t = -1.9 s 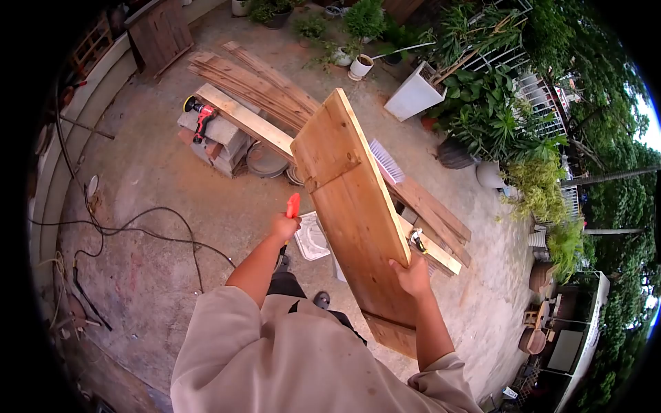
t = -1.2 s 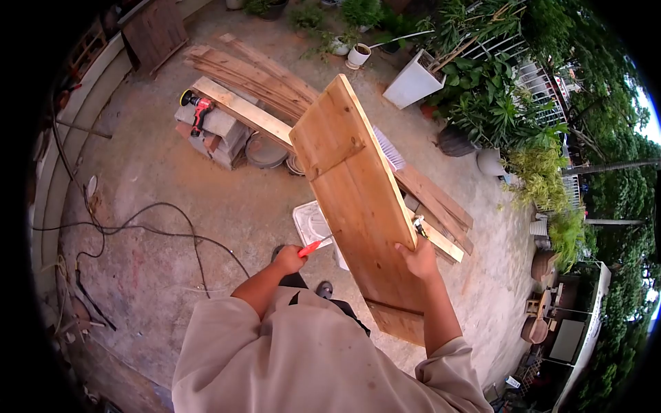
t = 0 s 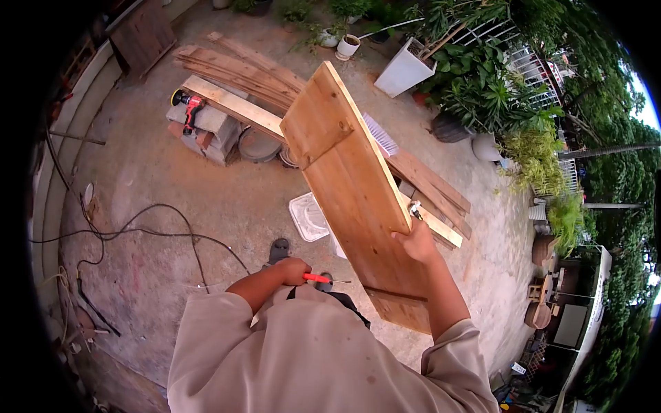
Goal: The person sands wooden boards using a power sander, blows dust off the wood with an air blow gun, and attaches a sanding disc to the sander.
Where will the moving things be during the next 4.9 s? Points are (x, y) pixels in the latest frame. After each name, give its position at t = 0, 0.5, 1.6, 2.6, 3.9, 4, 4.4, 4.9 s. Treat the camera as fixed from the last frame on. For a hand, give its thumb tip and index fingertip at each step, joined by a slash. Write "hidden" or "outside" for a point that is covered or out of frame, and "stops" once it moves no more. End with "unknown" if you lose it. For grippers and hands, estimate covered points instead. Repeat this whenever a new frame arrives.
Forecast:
wooden three-plank panel: (351, 192) (357, 160) (323, 238) (325, 227) (328, 219) stops
orange air blow gun: (315, 278) (244, 239) (206, 193) (204, 180) (320, 211) (317, 210) (275, 206) (253, 224)
left hand: (304, 278)/(305, 274) (248, 245)/(246, 246) (219, 193)/(216, 195) (215, 182)/(215, 185) (328, 219)/(320, 222) (322, 213)/(314, 217) (280, 210)/(274, 217) (264, 232)/(257, 234)
right hand: (396, 233)/(400, 221) (408, 234)/(412, 222) (325, 273)/(325, 254) (407, 198)/(405, 213) (363, 219)/(373, 203) (357, 213)/(366, 195) (322, 188)/(327, 167) (293, 206)/(296, 182)

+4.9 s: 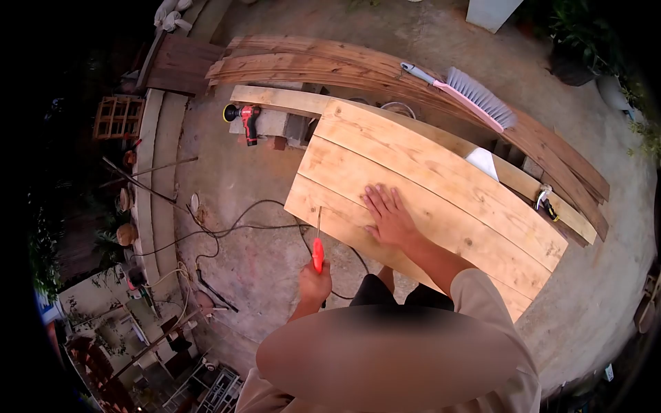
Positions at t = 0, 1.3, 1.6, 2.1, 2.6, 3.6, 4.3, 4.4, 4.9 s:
orange air blow gun: (318, 255) (444, 311) (463, 323) (481, 327) (507, 320) (419, 343) (265, 263) (248, 250) (256, 220)
left hand: (330, 264)/(324, 265) (442, 318)/(435, 316) (460, 331)/(453, 328) (477, 335)/(472, 331) (504, 333)/(498, 328) (411, 362)/(403, 351) (250, 270)/(251, 265) (235, 262)/(237, 256) (243, 225)/(243, 221)
right hand: (366, 227)/(366, 196) (465, 295)/(483, 273) (482, 303)/(500, 282) (512, 308)/(531, 295) (536, 272)/(551, 256) (482, 272)/(464, 269) (342, 226)/(339, 231) (331, 222)/(320, 230) (357, 229)/(371, 210)

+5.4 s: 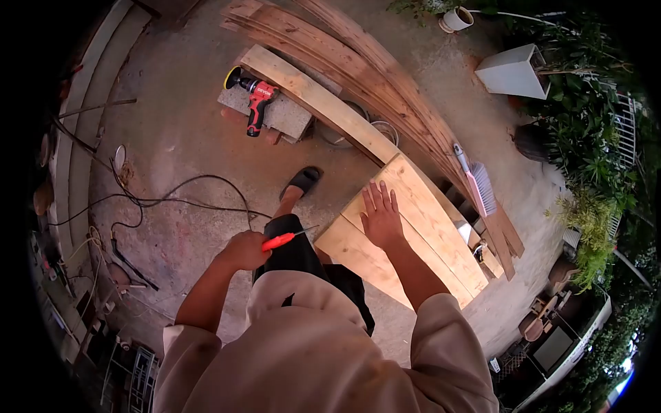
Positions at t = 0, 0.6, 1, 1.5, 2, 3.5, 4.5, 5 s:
orange air blow gun: (277, 242) (283, 237) (282, 238) (273, 230) (278, 219) (242, 250) (355, 292) (403, 339)
left hand: (269, 256)/(264, 250) (275, 245)/(272, 243) (270, 246)/(268, 245) (262, 241)/(260, 238) (270, 230)/(268, 226) (236, 266)/(232, 265) (344, 296)/(337, 291) (396, 340)/(391, 336)
right hand: (362, 214)/(367, 189) (357, 218)/(352, 200) (345, 235)/(335, 219) (325, 248)/(319, 233) (329, 222)/(340, 221) (377, 206)/(392, 185) (404, 282)/(419, 271) (405, 293)/(419, 280)

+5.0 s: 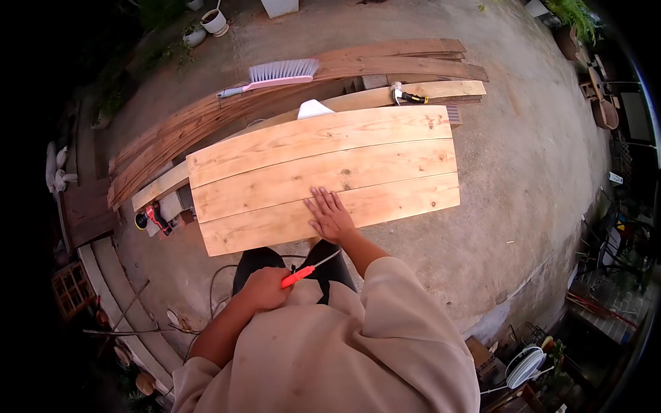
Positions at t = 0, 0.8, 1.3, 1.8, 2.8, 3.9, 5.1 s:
orange air blow gun: (296, 277) (311, 287) (181, 269) (125, 190) (147, 166) stops
red cordless sander with disc pad: (153, 216) (153, 216) (153, 216) (153, 216) (150, 214) (154, 229) (420, 335)
left hand: (291, 284)/(285, 283) (311, 299)/(308, 294) (188, 278)/(182, 278) (123, 192)/(120, 200) (148, 220)/(145, 224) (151, 249)/(153, 247) (411, 371)/(430, 359)
right hand: (311, 222)/(306, 198) (374, 215)/(388, 194) (339, 267)/(345, 252) (288, 288)/(297, 276) (254, 308)/(247, 285) (261, 300)/(277, 293) (471, 403)/(491, 395)

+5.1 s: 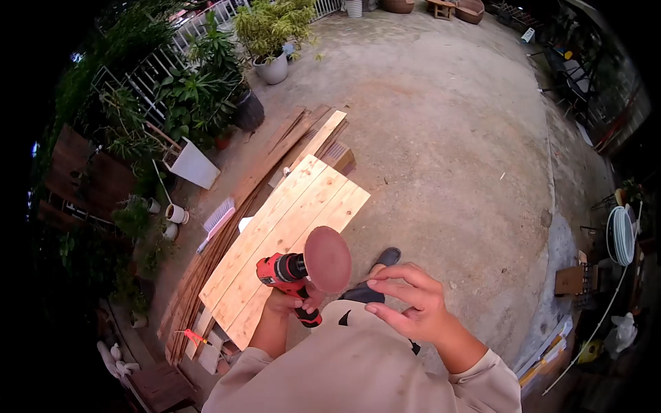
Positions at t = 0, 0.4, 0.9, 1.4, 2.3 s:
red cordless sander with disc pad: (291, 275) (502, 190) (595, 225) (615, 208) (642, 231)
left hand: (300, 304)/(312, 288) (485, 208)/(488, 194) (599, 200)/(603, 199) (616, 191)/(617, 192) (645, 223)/(645, 225)
right hand: (373, 303)/(377, 276) (538, 182)/(514, 166) (597, 209)/(586, 211) (615, 195)/(608, 202) (646, 227)/(638, 229)

